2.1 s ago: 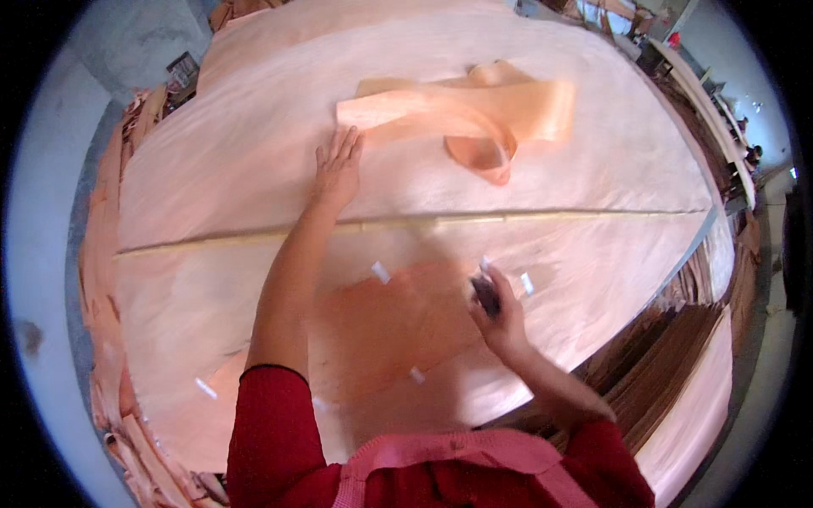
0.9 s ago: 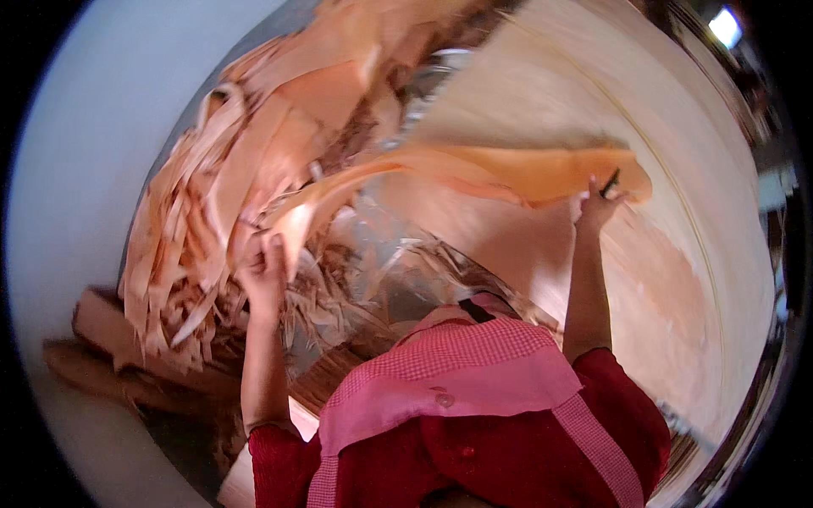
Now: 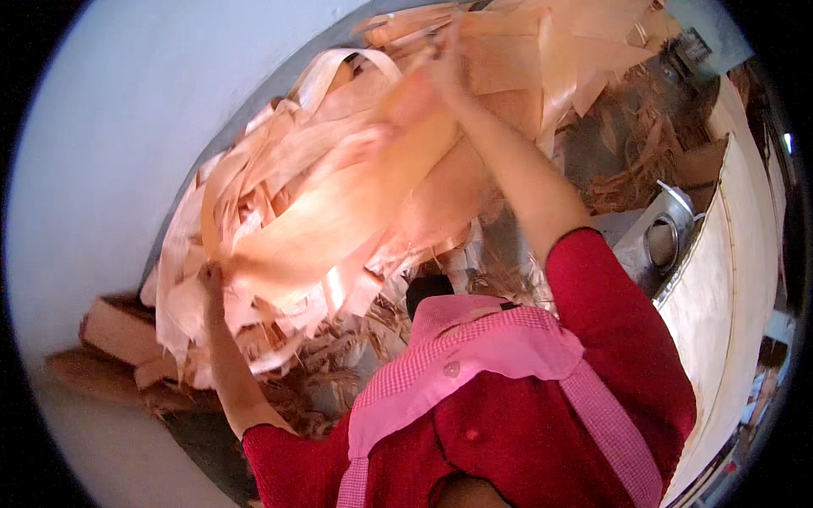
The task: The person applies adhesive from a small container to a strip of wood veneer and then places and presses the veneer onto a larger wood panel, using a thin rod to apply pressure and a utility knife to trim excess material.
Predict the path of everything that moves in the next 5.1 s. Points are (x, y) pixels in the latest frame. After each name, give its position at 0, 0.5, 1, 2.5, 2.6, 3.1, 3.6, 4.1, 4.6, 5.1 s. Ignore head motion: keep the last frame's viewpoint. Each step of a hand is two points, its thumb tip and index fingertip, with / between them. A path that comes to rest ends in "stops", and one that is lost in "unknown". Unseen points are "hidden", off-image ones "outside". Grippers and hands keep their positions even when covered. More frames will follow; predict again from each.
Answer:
black utility knife: (434, 48) (571, 168) (643, 260) (699, 302) (705, 308) (727, 306) (742, 272) (721, 356) (679, 336) (699, 330)
thin bamboo rod: (729, 241) (729, 241) (729, 241) (729, 241) (729, 241) (729, 241) (715, 337) (651, 242) (659, 228) (664, 280)
large veneer sheet with taped patch: (724, 267) (724, 267) (724, 267) (724, 267) (724, 267) (735, 303) (747, 311) (740, 335) (716, 363) (724, 369)
long orange veneer strip: (349, 203) (476, 69) (476, 69) hidden hidden hidden hidden hidden hidden hidden
left hand: (217, 262)/(219, 268) (362, 134)/(357, 120) (643, 246)/(641, 245) (721, 155)/(718, 152) (723, 143)/(719, 142) (746, 174)/(750, 177) (709, 204)/(710, 198) (630, 158)/(623, 154) (656, 202)/(647, 199) (662, 269)/(665, 261)
right hand: (431, 50)/(456, 24) (558, 164)/(562, 158) (634, 250)/(629, 250) (702, 286)/(696, 316) (706, 294)/(699, 324) (728, 295)/(721, 301) (739, 262)/(737, 267) (721, 337)/(721, 344) (678, 321)/(673, 322) (707, 323)/(703, 315)

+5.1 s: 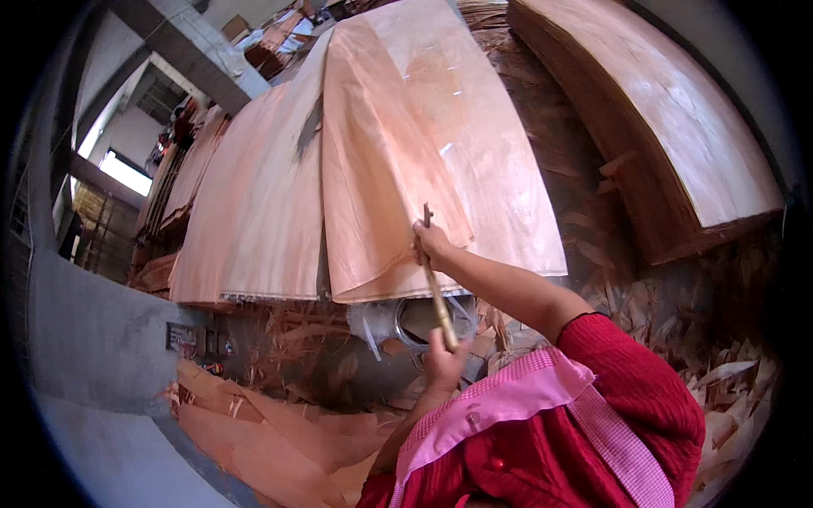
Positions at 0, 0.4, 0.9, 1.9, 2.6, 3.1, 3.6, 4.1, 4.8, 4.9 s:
black utility knife: (427, 221) (599, 186) (739, 192) (776, 177) (770, 190) (780, 196) (772, 197) (771, 208) (771, 220) (778, 223)
thin bamboo rod: (434, 290) (618, 260) (752, 245) hidden hidden hidden (782, 209) stops
large veneer sheet with taped patch: (413, 152) (458, 136) (589, 116) (683, 107) (677, 118) (682, 137) (681, 144) (682, 158) (659, 111) (659, 111)
left hand: (462, 339)/(449, 336) (499, 295)/(505, 297) (563, 255)/(560, 268) (695, 202)/(691, 203) (690, 203)/(683, 205) (695, 223)/(687, 223) (687, 226)/(680, 225) (690, 229)/(688, 233) (726, 216)/(723, 218) (742, 222)/(738, 208)
right hand: (414, 221)/(413, 231) (584, 185)/(583, 190) (733, 194)/(728, 194) (774, 180)/(772, 178) (767, 193)/(767, 193) (776, 197)/(773, 196) (772, 199)/(772, 196) (768, 210)/(768, 206) (773, 216)/(772, 220) (769, 225)/(770, 227)

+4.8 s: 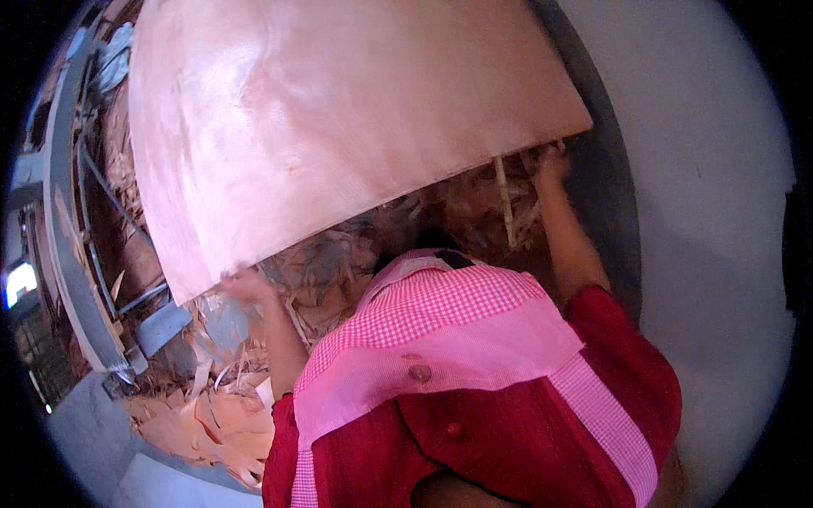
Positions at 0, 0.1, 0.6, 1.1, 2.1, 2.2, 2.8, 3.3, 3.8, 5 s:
black utility knife: (544, 152) (567, 162) (652, 206) (529, 209) (161, 252) (145, 266) (121, 290) (105, 341) (109, 360) (95, 361)
thin bamboo rod: (504, 197) (504, 197) (564, 10) outside (64, 258) (63, 275) (57, 276) (69, 349) (92, 380) (81, 354)
small ragged veneer offcut: (66, 236) (66, 236) (66, 236) (66, 236) (66, 236) (66, 236) (61, 248) (107, 347) hidden hidden
left hand: (236, 264)/(225, 274) (313, 235)/(293, 218) (351, 216)/(352, 194) (242, 253)/(222, 246) (160, 346)/(149, 340) (135, 328)/(123, 321) (97, 255)/(93, 248) (117, 364)/(121, 353) (130, 399)/(128, 397) (109, 370)/(108, 365)
right hand: (548, 146)/(552, 149) (516, 172)/(530, 169) (636, 200)/(640, 195) (480, 203)/(499, 200) (159, 255)/(167, 259) (146, 270)/(152, 274) (122, 293)/(126, 292) (107, 345)/(110, 345) (112, 365)/(111, 359) (95, 360)/(96, 358)

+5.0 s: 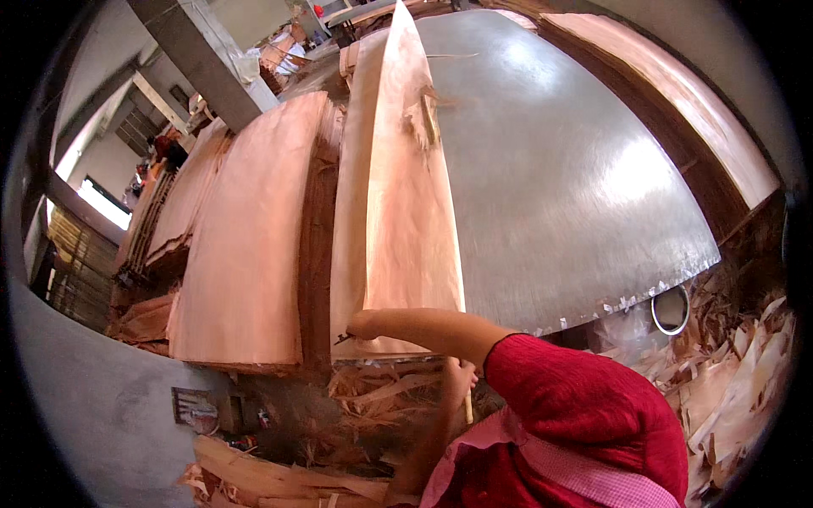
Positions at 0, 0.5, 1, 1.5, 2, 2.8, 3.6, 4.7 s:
black utility knife: (343, 338) (553, 227) (667, 222) (676, 253) (670, 249) (686, 178) (687, 205) (716, 270)
thin bamboo rod: (455, 254) (455, 216) (644, 183) (653, 192) (625, 252) stops
large veneer sheet with hole: (400, 190) (398, 204) (484, 209) (515, 179) (519, 167) (584, 147) (603, 158) (631, 246)
left hand: (472, 363)/(462, 353) (478, 306)/(467, 287) (553, 334)/(550, 322) (500, 337)/(490, 337) (606, 288)/(584, 280) (659, 279)/(641, 266) (652, 286)/(640, 267) (616, 355)/(608, 358)
right hand: (355, 336)/(353, 335) (534, 208)/(518, 216) (657, 231)/(661, 240) (667, 264)/(668, 269) (668, 256)/(673, 261) (684, 188)/(681, 188) (687, 214)/(684, 213) (713, 276)/(708, 281)

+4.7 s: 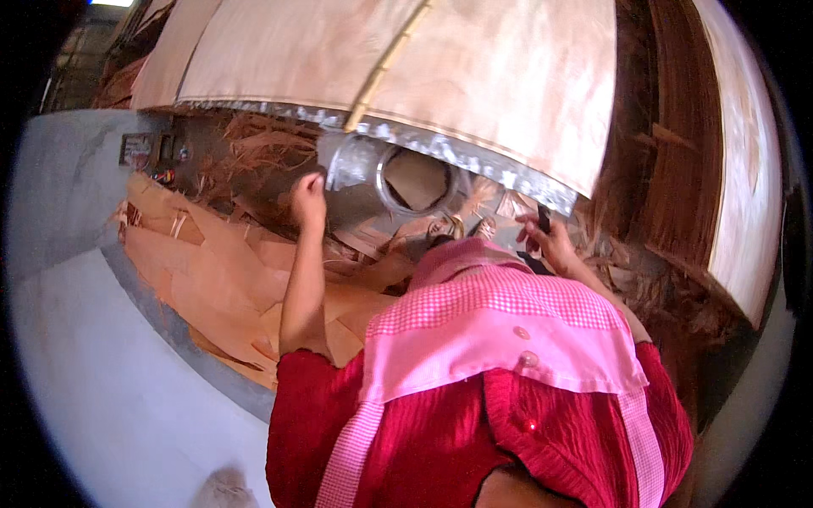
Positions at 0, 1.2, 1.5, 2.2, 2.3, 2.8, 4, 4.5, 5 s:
black utility knife: (544, 221) (493, 212) (419, 207) (436, 190) (428, 198) hidden (393, 204) (475, 203) (518, 178)
white tape strip: (333, 168) (433, 204) (412, 213) (418, 193) (418, 187) (411, 182) (381, 221) (452, 180) (499, 198)
left hand: (321, 175)/(317, 174) (402, 201)/(405, 197) (398, 215)/(397, 214) (412, 186)/(408, 190) (413, 177)/(410, 182) (407, 175)/(399, 172) (357, 188)/(351, 183) (360, 117)/(361, 122) (509, 238)/(497, 217)
right hand: (529, 221)/(518, 219) (481, 232)/(479, 222) (441, 212)/(420, 185) (433, 200)/(430, 184) (428, 203)/(422, 181) (433, 211)/(421, 184) (374, 213)/(371, 209) (452, 192)/(455, 192) (502, 193)/(496, 178)

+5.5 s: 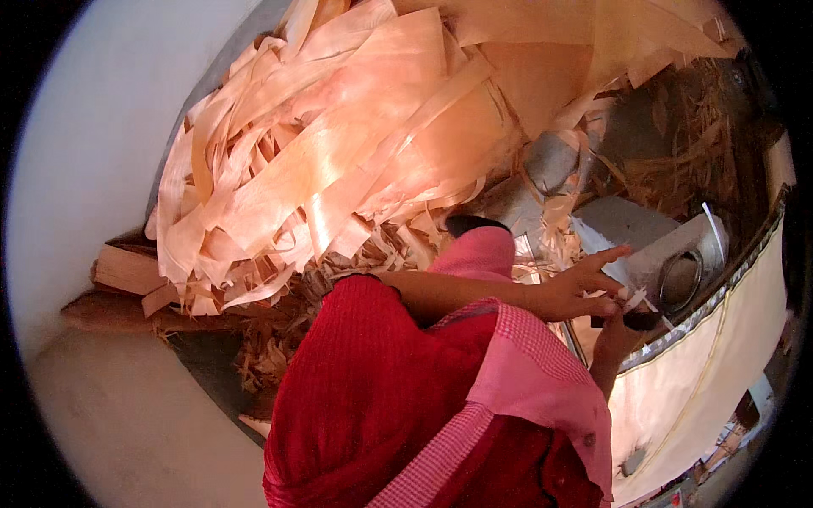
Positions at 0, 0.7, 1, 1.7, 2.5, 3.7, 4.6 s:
black utility knife: (633, 320) (558, 218) (543, 218) (548, 254) (555, 440) outside outside
long orange veneer strip: (324, 146) (324, 146) (336, 113) (262, 87) hidden hidden hidden
long peach veneer strip: hidden hidden hidden (387, 88) (716, 359) (656, 464) hidden
white tape strip: (638, 302) (541, 204) (529, 219) (536, 251) (557, 435) (537, 507) outside
left hand: (605, 315)/(620, 295) (489, 215)/(493, 180) (351, 106)/(342, 81) (379, 118)/(373, 109) unknown
right hand: (619, 297)/(627, 291) (520, 215)/(530, 211) (512, 222)/(522, 217) (522, 254)/(529, 250) (549, 435)/(550, 432) (538, 506)/(538, 506) outside

